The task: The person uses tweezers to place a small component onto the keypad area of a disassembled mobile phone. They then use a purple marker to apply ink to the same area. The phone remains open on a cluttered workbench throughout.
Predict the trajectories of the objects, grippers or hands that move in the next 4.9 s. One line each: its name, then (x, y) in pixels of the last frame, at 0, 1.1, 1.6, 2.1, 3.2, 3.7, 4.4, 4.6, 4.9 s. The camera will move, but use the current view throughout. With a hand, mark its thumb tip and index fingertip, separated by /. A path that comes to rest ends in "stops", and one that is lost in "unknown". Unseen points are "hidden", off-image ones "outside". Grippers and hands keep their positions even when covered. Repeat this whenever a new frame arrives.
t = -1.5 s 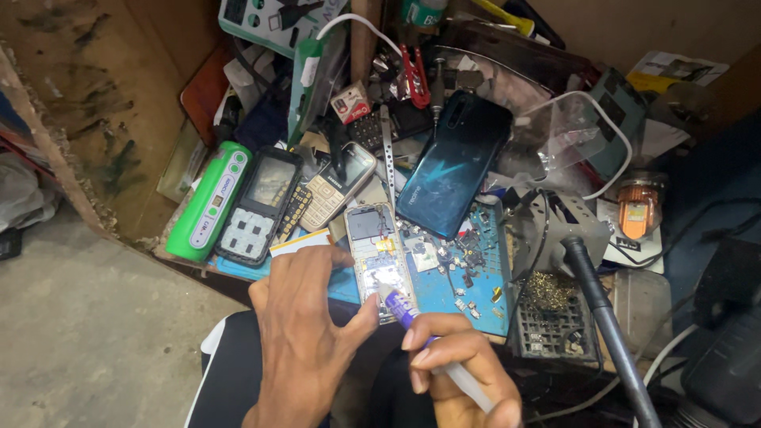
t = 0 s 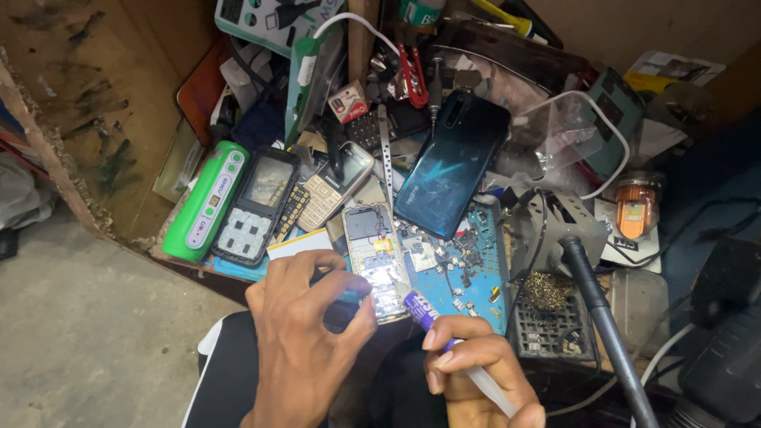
right hand: (554, 403)/(447, 368) (551, 407)/(444, 377) (551, 405)/(447, 381) (549, 400)/(446, 380) (561, 409)/(449, 372) (556, 407)/(444, 373) (550, 412)/(442, 371) (532, 404)/(434, 376) (550, 412)/(443, 371)

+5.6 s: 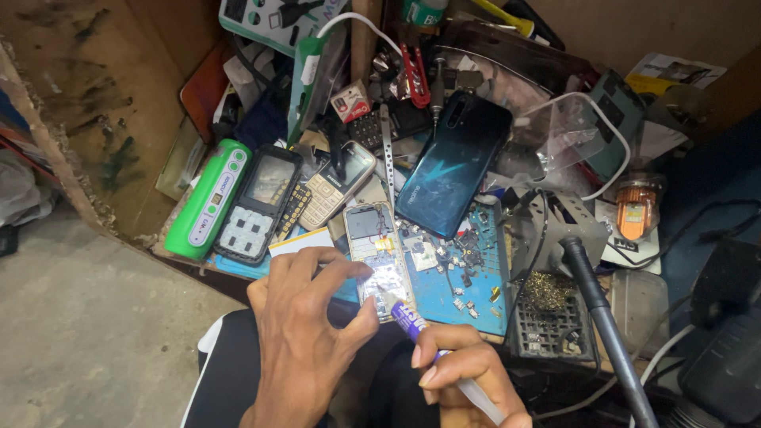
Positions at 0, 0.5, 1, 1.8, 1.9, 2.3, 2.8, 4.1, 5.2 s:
right hand: (537, 408)/(431, 381) (534, 404)/(429, 385) (533, 401)/(431, 382) (521, 401)/(428, 380) (521, 399)/(428, 379) (535, 412)/(435, 370) (525, 410)/(428, 369) (522, 414)/(426, 372) (526, 417)/(428, 372)

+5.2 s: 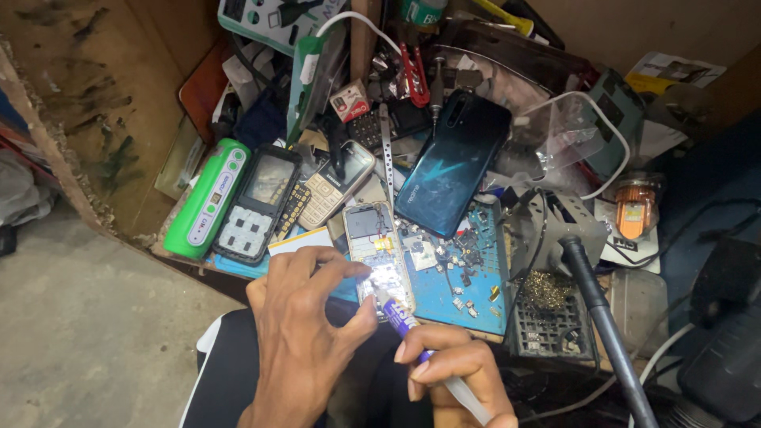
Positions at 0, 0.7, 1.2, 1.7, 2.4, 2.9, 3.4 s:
purple-labelled paste syringe: (427, 353) (432, 353) (434, 353) (454, 354) (451, 356) stops
right hand: (525, 415)/(427, 371) (524, 412)/(430, 372) (503, 400)/(433, 378) (463, 413)/(458, 374) (553, 411)/(458, 373) (540, 409)/(450, 366) (532, 402)/(445, 362)

